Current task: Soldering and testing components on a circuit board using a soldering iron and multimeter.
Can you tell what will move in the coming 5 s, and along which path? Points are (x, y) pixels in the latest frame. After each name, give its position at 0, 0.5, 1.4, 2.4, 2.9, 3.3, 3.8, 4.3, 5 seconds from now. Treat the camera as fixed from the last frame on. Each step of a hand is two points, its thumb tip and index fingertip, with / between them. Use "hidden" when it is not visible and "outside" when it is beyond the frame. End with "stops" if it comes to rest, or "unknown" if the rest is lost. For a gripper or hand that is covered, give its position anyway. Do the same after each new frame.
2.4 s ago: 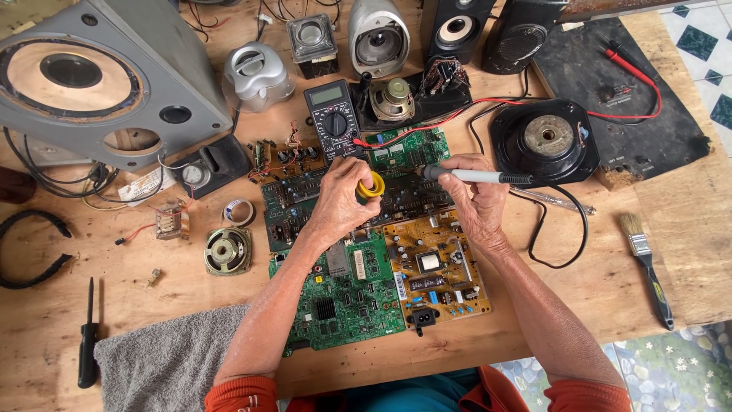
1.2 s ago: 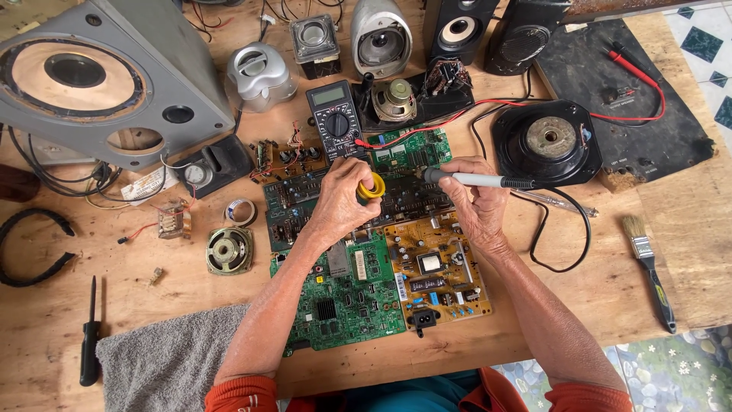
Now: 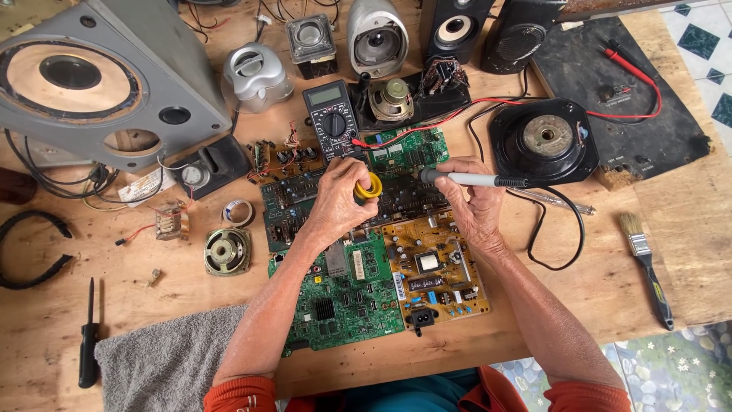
grey and white soldering iron: (462, 179) (462, 178) (464, 178) (487, 174) (508, 170) (511, 165) (505, 159) (482, 266) (497, 229)
yellow solder wire spool: (367, 185) (368, 185) (368, 186) (367, 187) (367, 189) (366, 190) (367, 247) (365, 265) (371, 255)
left hand: (374, 202)/(362, 189) (374, 203)/(362, 190) (373, 203)/(361, 189) (373, 203)/(362, 190) (373, 204)/(362, 192) (372, 203)/(358, 195) (374, 257)/(365, 249) (370, 273)/(364, 268) (374, 261)/(371, 257)
right hand: (437, 173)/(438, 166) (438, 173)/(439, 165) (441, 171)/(441, 164) (461, 167)/(461, 163) (485, 161)/(479, 159) (492, 159)/(482, 155) (489, 160)/(480, 156) (452, 249)/(463, 237) (460, 228)/(473, 218)

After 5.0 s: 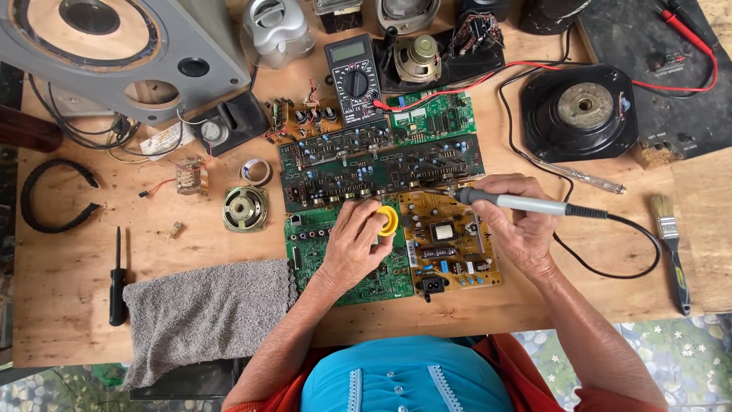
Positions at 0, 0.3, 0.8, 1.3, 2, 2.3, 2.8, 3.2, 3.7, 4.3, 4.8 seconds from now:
grey and white soldering iron: (517, 203) (495, 191) (473, 138) (448, 122) (433, 114) (431, 113) (423, 111) (421, 110) (417, 105) (418, 103) (425, 97)
right hand: (479, 199)/(493, 189) (460, 191)/(471, 178) (439, 148)/(450, 140) (422, 138)/(430, 132) (412, 136)/(418, 129) (411, 136)/(415, 130) (403, 135)/(409, 129) (403, 137)/(408, 127) (404, 131)/(406, 124) stops

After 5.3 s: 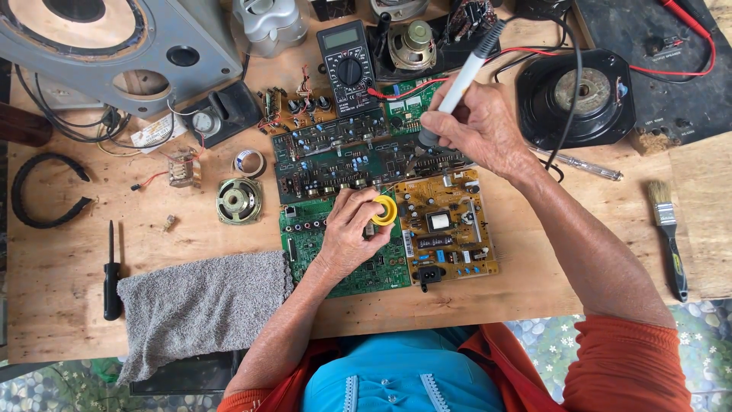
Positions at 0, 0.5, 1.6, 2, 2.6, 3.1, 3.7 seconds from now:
grey and white soldering iron: (455, 93) (486, 119) (529, 161) (526, 165) (533, 176) (553, 200) (556, 225)
yellow solder wire spool: (383, 211) (384, 210) (385, 211) (388, 210) (395, 216) (408, 215) (405, 211)
left hand: (387, 217)/(379, 210) (388, 215)/(382, 213) (391, 217)/(383, 213) (393, 218)/(386, 212) (399, 223)/(393, 216) (412, 222)/(406, 215) (408, 217)/(402, 213)
right hand: (424, 117)/(433, 111) (444, 134)/(452, 124) (493, 157)/(498, 150) (489, 162)/(494, 153) (499, 175)/(508, 160) (514, 191)/(525, 180) (515, 211)/(532, 205)

